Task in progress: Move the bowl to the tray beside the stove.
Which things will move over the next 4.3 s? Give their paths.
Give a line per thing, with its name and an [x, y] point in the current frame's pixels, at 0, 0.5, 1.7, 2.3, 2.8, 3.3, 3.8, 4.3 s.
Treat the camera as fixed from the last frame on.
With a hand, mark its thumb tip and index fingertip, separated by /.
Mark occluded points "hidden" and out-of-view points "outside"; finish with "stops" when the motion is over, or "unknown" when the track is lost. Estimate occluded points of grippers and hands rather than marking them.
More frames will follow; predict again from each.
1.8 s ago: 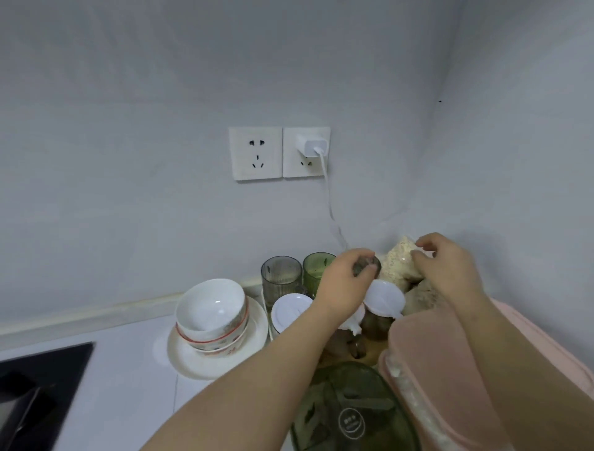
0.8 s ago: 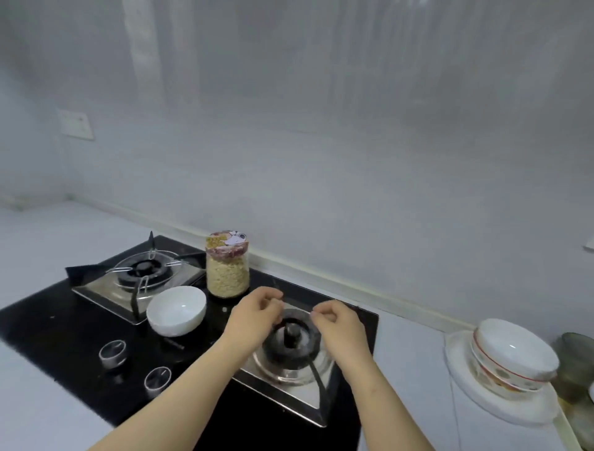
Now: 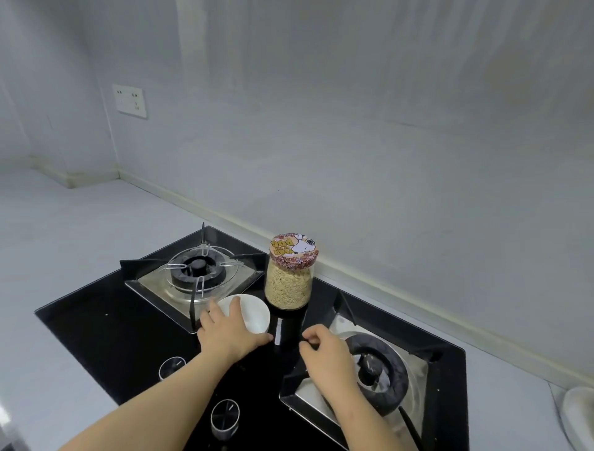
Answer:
small white bowl: [245, 314] [255, 337] [390, 291] outside outside outside outside outside
left hand: [274, 332]/[234, 293] [254, 329]/[232, 304] [375, 293]/[385, 321] outside outside outside outside outside
right hand: [302, 338]/[299, 331] [284, 329]/[286, 318] [455, 318]/[444, 308] outside outside outside outside outside

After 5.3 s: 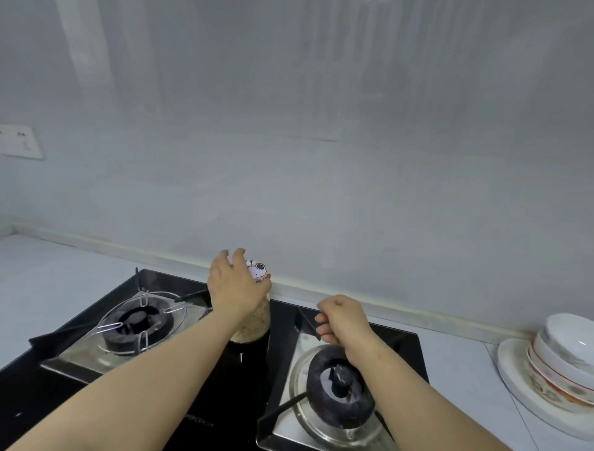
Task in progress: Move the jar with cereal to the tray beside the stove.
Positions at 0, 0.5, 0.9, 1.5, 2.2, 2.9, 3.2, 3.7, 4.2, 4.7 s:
cereal jar with cartoon lid: [251, 309] [248, 315] [256, 327] [262, 325] [268, 306] [492, 356] outside outside outside outside
left hand: [266, 275]/[239, 247] [269, 282]/[237, 264] [279, 312]/[254, 274] [272, 339]/[252, 299] [282, 314]/[259, 269] [578, 382]/[533, 321] outside outside outside outside
right hand: [324, 308]/[316, 309] [307, 314]/[299, 315] [305, 315]/[298, 317] [261, 319]/[269, 300] [277, 286]/[285, 275] [569, 331]/[554, 325] outside outside outside outside

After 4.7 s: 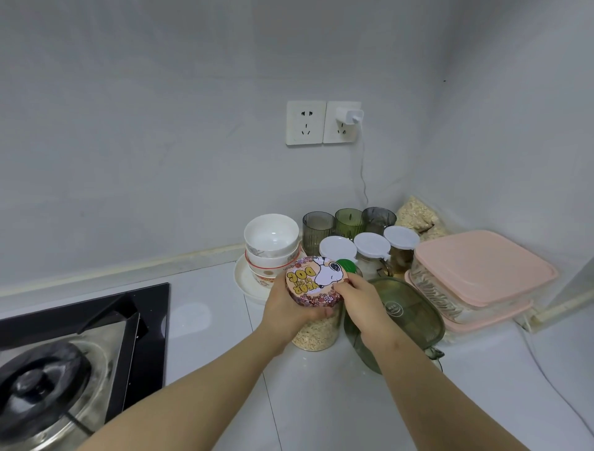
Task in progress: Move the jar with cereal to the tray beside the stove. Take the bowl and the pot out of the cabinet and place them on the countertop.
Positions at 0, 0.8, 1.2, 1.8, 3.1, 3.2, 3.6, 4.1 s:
cereal jar with cartoon lid: [316, 305] [316, 301] [319, 293] [317, 291] [328, 276] stops
left hand: [339, 317]/[308, 268] [336, 313]/[301, 266] [333, 309]/[317, 270] [327, 326]/[318, 276] outside outside unknown
right hand: [333, 283]/[328, 274] [334, 276]/[333, 269] [367, 317]/[374, 296] [380, 342]/[377, 313] outside outside unknown

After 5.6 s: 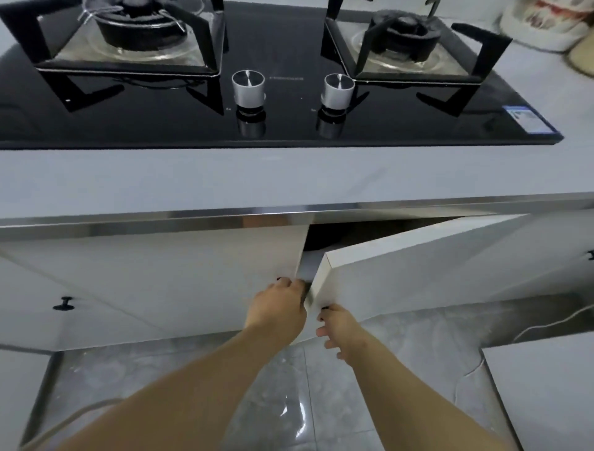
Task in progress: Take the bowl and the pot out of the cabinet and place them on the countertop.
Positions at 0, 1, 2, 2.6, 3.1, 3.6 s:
white cabinet door with black knob: [408, 268] [524, 360] [493, 324] stops
white cabinet door with black knob: [176, 284] [176, 284] [191, 280] [220, 292] [183, 353] [71, 394]
left hand: [298, 295]/[304, 281] [545, 447]/[539, 433] [268, 285]/[272, 271] [184, 319]/[190, 301] [63, 429]/[22, 379] outside
right hand: [324, 312]/[314, 314] outside [309, 259]/[306, 236] [327, 316]/[302, 311] outside outside

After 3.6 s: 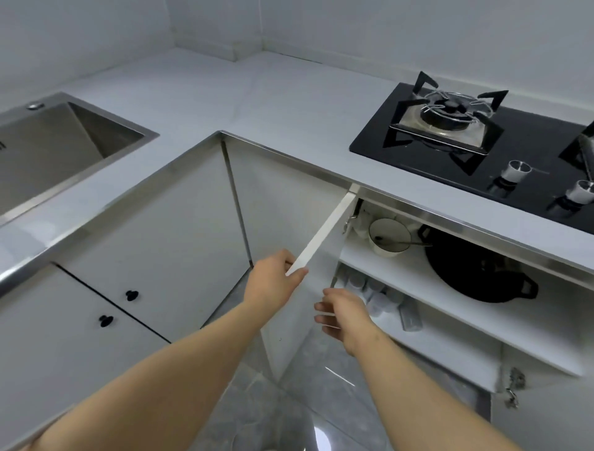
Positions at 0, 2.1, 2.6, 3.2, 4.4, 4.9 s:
white cabinet door with black knob: [306, 284] [314, 274] stops
dark-rimmed bowl with spoon: [390, 237] [392, 236] [387, 254] [430, 275] [268, 131] [266, 84]
left hand: [303, 265]/[294, 264] [383, 252]/[386, 253] [373, 267]/[376, 265] [403, 290]/[412, 295] [230, 153]/[245, 161] [248, 93]/[260, 88]
right hand: [326, 299]/[320, 294] [410, 276]/[407, 277] [420, 283]/[418, 284] [447, 296]/[443, 283] [276, 138]/[285, 139] [280, 78]/[283, 85]

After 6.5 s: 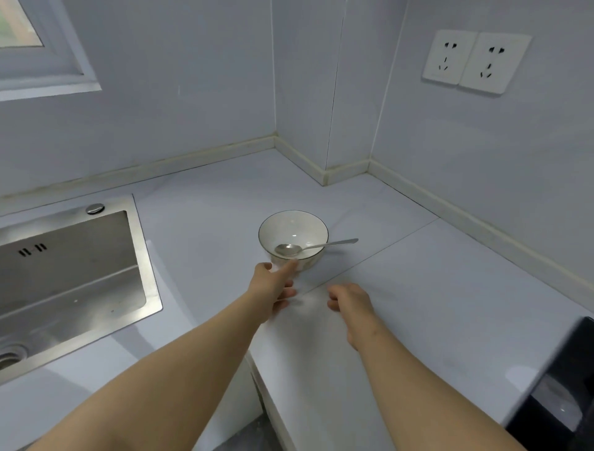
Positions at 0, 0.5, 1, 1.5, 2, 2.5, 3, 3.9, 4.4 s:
left hand: [296, 258]/[279, 266] [301, 355]/[301, 358] outside unknown
right hand: [329, 289]/[332, 292] [331, 366]/[330, 367] outside unknown

